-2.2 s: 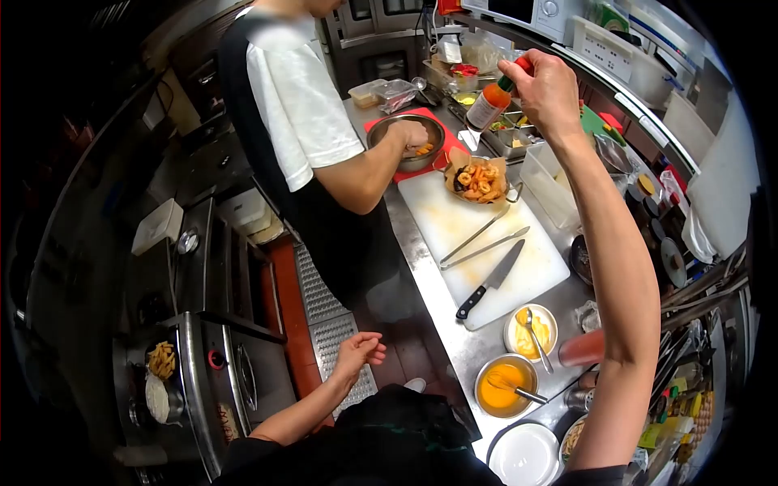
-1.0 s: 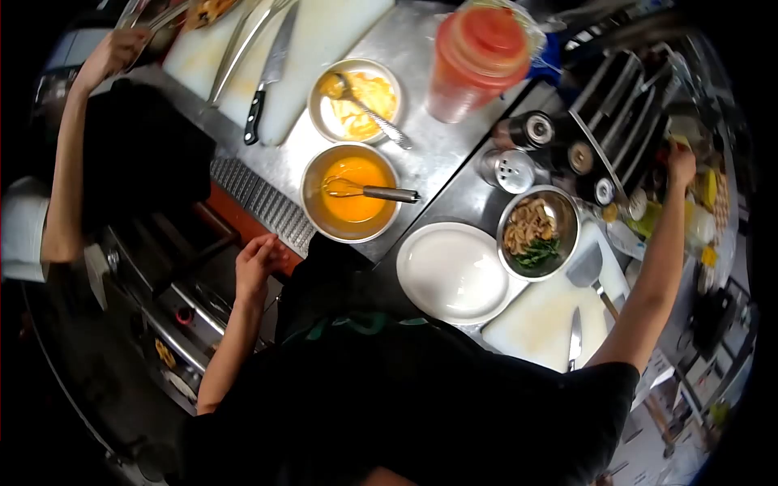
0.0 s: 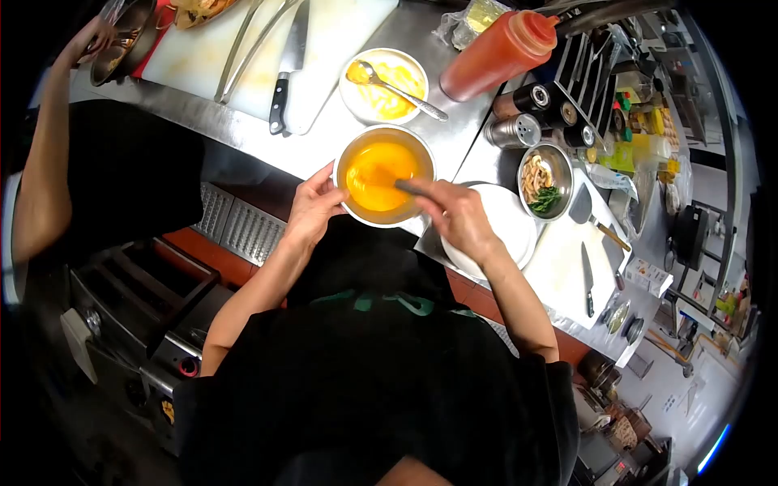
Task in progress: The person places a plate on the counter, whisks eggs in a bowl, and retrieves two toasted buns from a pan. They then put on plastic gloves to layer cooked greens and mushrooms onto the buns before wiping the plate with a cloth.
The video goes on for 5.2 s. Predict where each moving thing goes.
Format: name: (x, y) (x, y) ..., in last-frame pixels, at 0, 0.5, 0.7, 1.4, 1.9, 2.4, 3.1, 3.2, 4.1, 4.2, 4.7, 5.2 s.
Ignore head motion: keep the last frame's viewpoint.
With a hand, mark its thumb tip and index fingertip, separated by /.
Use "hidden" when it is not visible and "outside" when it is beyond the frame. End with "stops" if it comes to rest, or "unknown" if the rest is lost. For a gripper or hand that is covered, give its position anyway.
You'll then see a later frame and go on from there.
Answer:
steel bowl of beaten egg yolk: (384, 176) (378, 179) (359, 180) (363, 163) (379, 153) stops
red squeeze bottle: (496, 57) (496, 57) (496, 57) (496, 57) outside hidden hidden hidden outside stops
left hand: (346, 190)/(341, 162) (342, 197)/(337, 172) (323, 199)/(318, 172) (325, 182)/(319, 161) (291, 61)/(291, 47) outside outside outside outside unknown
right hand: (424, 209)/(412, 189) (409, 216)/(407, 192) (453, 175)/(460, 149) (502, 97)/(537, 82) outside unknown

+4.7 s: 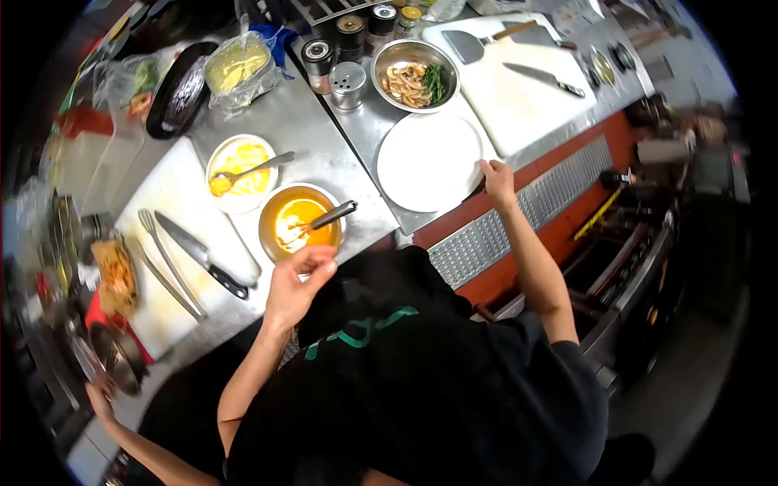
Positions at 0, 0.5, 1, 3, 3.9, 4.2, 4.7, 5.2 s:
golden yellow toasted bun half: hidden hidden hidden (675, 310) (667, 344) (658, 351) (633, 273) (509, 139)
browned toasted bun half: hidden hidden hidden (650, 316) (650, 316) (649, 318) (631, 320) (478, 189)
left hand: (328, 263)/(327, 252) (393, 271)/(393, 264) (531, 137)/(540, 136) (647, 194)/(638, 202) (655, 308)/(664, 314) (647, 314)/(649, 324) (632, 308)/(628, 335) (487, 190)/(464, 185)
right hand: (483, 160)/(481, 171) (500, 172)/(497, 184) (622, 130)/(619, 128) (642, 293)/(638, 299) (645, 337)/(648, 355) (638, 334)/(635, 359) (607, 258)/(603, 264) (489, 153)/(476, 113)

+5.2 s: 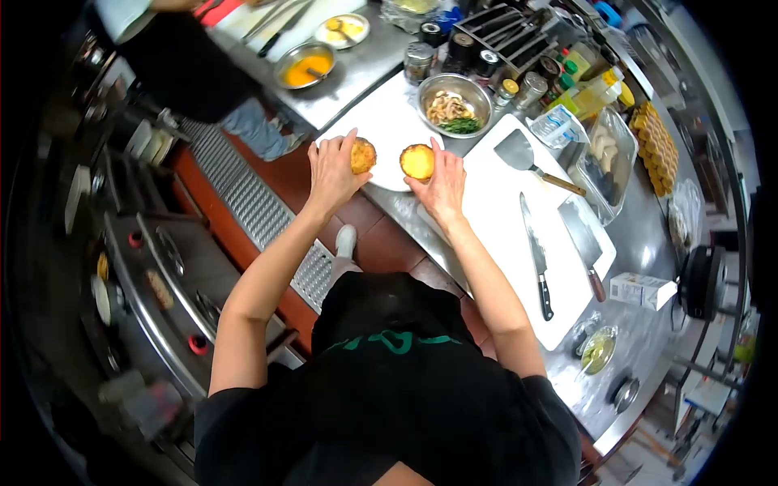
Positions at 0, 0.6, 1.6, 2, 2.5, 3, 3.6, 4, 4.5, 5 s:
golden yellow toasted bun half: (418, 162) (406, 142) (407, 153) stops
browned toasted bun half: (360, 156) (377, 128) stops
left hand: (367, 177)/(355, 132) (377, 147)/(385, 108) (226, 130)/(269, 143) (247, 116)/(286, 131) (281, 102)/(298, 96) (254, 61)/(255, 55) (248, 70)/(250, 68) (251, 72)/(254, 70) (256, 62)/(259, 52) (310, 76)/(320, 73)
right hand: (409, 180)/(434, 139) (386, 154)/(431, 138) (266, 135)/(251, 144) (283, 161)/(277, 161) (443, 82)/(438, 85) outside unknown

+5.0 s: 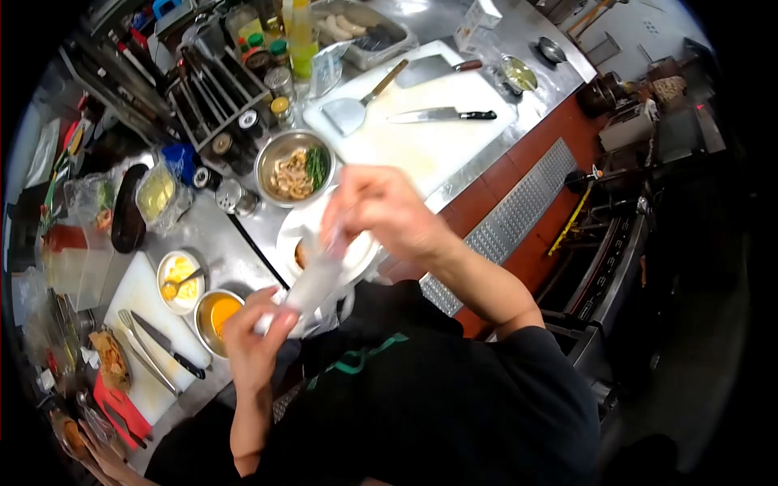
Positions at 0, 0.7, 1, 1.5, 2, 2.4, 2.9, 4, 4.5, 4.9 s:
left hand: (296, 318)/(288, 306) (429, 196)/(421, 223) (433, 197)/(424, 230) (489, 179)/(469, 193) (487, 201)/(486, 191) (466, 176)/(438, 173) (454, 203)/(454, 191) (286, 203)/(270, 199) (284, 203)/(268, 200) (301, 260)/(285, 257)
right hand: (344, 219)/(353, 220) (438, 217)/(443, 210) (457, 162)/(459, 158) (452, 185)/(435, 168) (408, 210)/(380, 187) (444, 104)/(388, 119) (403, 105)/(360, 121) (291, 155)/(288, 153) (287, 175)/(274, 166) (287, 167)/(285, 163)

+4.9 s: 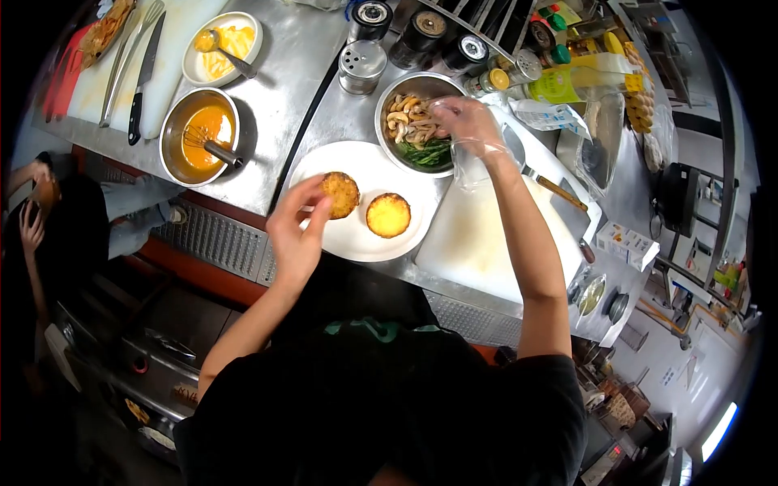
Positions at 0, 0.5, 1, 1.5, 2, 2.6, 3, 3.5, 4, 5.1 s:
portion of cooked greens: hidden hidden hidden hidden hidden hidden (419, 142) (419, 142) (420, 154) (322, 199)
left hand: (328, 201)/(322, 178) (271, 300)/(268, 295) (257, 280)/(257, 274) (259, 285)/(261, 281) (267, 283)/(270, 280) (261, 283)/(266, 281) (261, 282)/(265, 278) (261, 279)/(265, 275) (262, 269)/(267, 266) (271, 268)/(275, 262)
right hand: (429, 118)/(431, 110) (420, 114)/(422, 100) (433, 158)/(432, 145) (421, 153)/(423, 130) (429, 154)/(426, 133) (415, 122)/(411, 108) (432, 138)/(433, 114) (434, 136)/(433, 116) (429, 157)/(435, 126) (333, 199)/(320, 177)

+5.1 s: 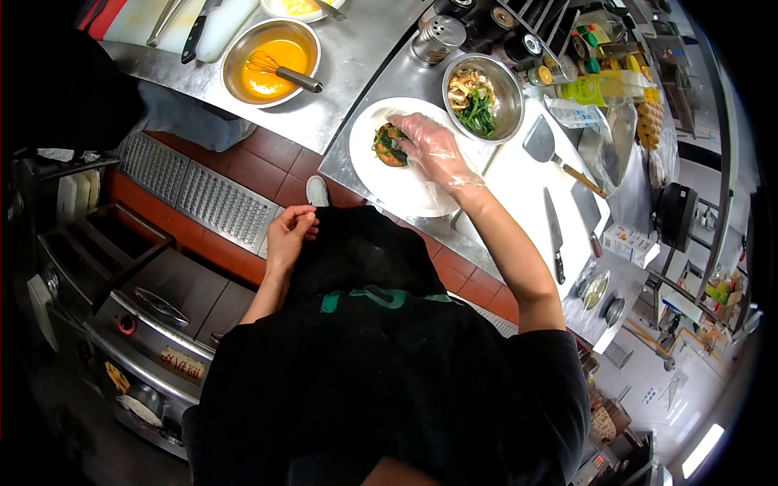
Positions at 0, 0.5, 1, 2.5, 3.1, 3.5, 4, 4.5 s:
right hand: (401, 144)/(393, 120) (399, 152)/(397, 135) (400, 138)/(405, 137) (583, 192)/(569, 174) (559, 235)/(547, 222) (542, 229)/(537, 215) (590, 280)/(586, 255) (579, 312)/(574, 300)

